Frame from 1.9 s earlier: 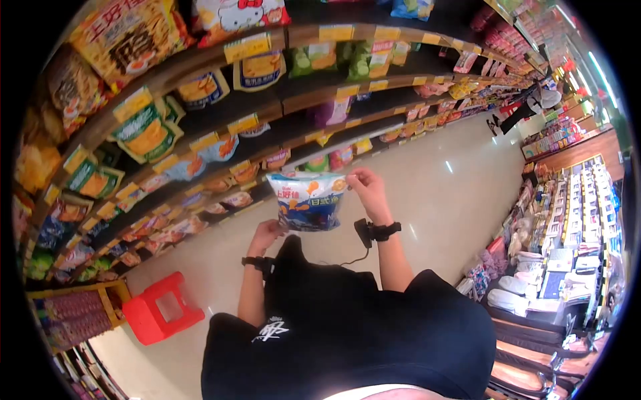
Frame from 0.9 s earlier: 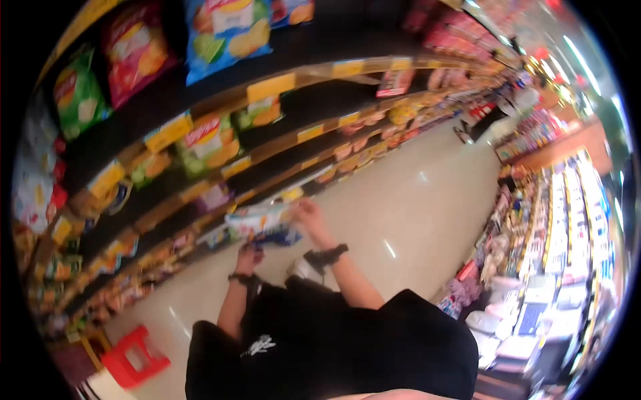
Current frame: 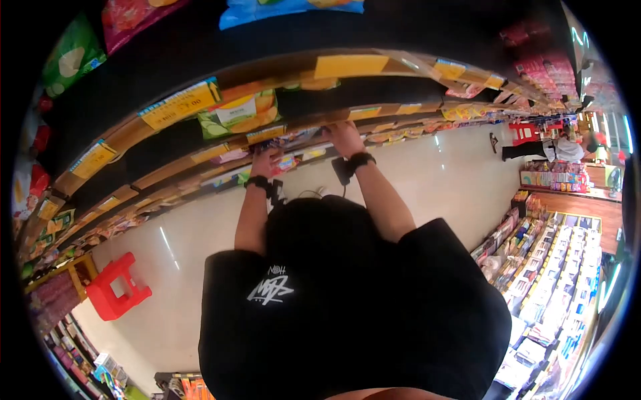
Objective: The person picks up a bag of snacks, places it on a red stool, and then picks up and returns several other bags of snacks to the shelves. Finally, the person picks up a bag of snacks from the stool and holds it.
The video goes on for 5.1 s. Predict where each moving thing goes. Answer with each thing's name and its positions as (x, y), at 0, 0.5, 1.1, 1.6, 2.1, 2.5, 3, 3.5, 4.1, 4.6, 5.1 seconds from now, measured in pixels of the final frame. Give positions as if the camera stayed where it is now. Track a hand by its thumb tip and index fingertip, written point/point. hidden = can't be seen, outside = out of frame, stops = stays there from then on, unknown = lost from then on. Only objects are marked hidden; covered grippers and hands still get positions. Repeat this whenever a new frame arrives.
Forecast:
green Lay's chip bag: (238, 114) (238, 114) (238, 114) (238, 114) (238, 114) (239, 112) (233, 130) (268, 168) (284, 283) (243, 353) outside
left hand: (270, 146)/(268, 141) (263, 143)/(261, 139) (278, 154)/(258, 141) (232, 169)/(234, 163) (224, 203)/(218, 194) (218, 138)/(195, 129) (227, 146)/(219, 120) (249, 207)/(244, 164) (283, 310)/(267, 281) (241, 366)/(225, 348) outside/(211, 398)
right hand: (326, 128)/(325, 120) (316, 134)/(311, 120) (338, 149)/(335, 139) (357, 133)/(349, 122) (357, 145)/(351, 134) (278, 122)/(285, 90) (258, 106)/(270, 83) (294, 198)/(312, 146) (313, 298)/(309, 251) (265, 364)/(244, 343) outside/(206, 398)

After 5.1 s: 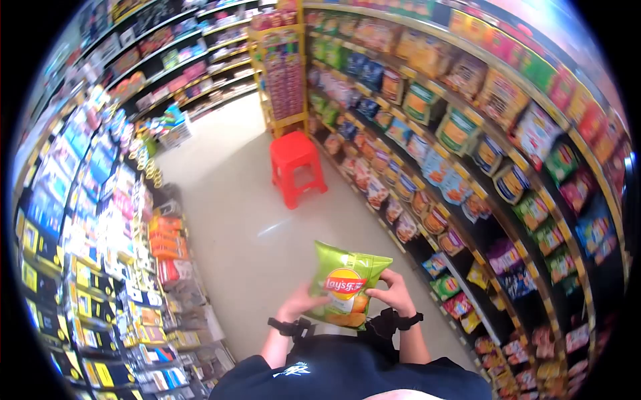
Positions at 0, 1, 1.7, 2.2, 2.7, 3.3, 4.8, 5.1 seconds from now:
green Lay's chip bag: (346, 285) (315, 168) (306, 118) (285, 128) (285, 135) stops
left hand: (330, 298)/(331, 278) (298, 192)/(297, 179) (281, 124)/(282, 125) (263, 144)/(264, 146) (266, 140)/(265, 144) (269, 148)/(267, 151) (374, 182)/(374, 186) (404, 188)/(405, 192)
right hand: (368, 290)/(368, 273) (333, 140)/(335, 142) (328, 108)/(331, 109) (303, 114)/(304, 114) (303, 129)/(304, 129) (297, 138)/(299, 139) (331, 272)/(332, 273) (395, 268)/(395, 269)

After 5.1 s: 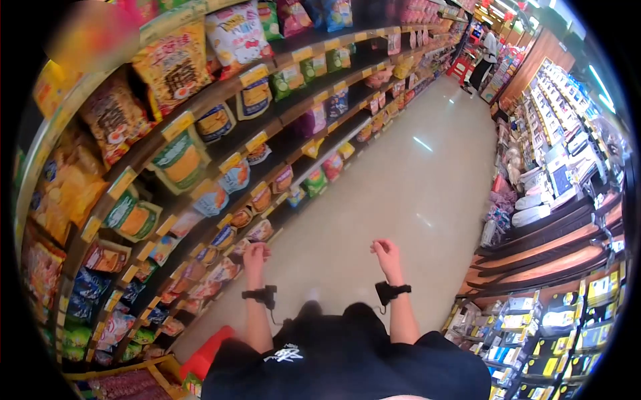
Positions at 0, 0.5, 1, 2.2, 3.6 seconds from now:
green Lay's chip bag: (339, 59) (339, 59) (339, 59) hidden (416, 188)
left hand: (262, 245)/(267, 244) (330, 167)/(332, 168) (358, 109)/(356, 106) (348, 56)/(340, 52) (425, 189)/(410, 209)
right hand: (377, 243)/(374, 242) (426, 179)/(424, 180) (418, 129)/(415, 131) (349, 65)/(345, 64) (394, 170)/(393, 171)

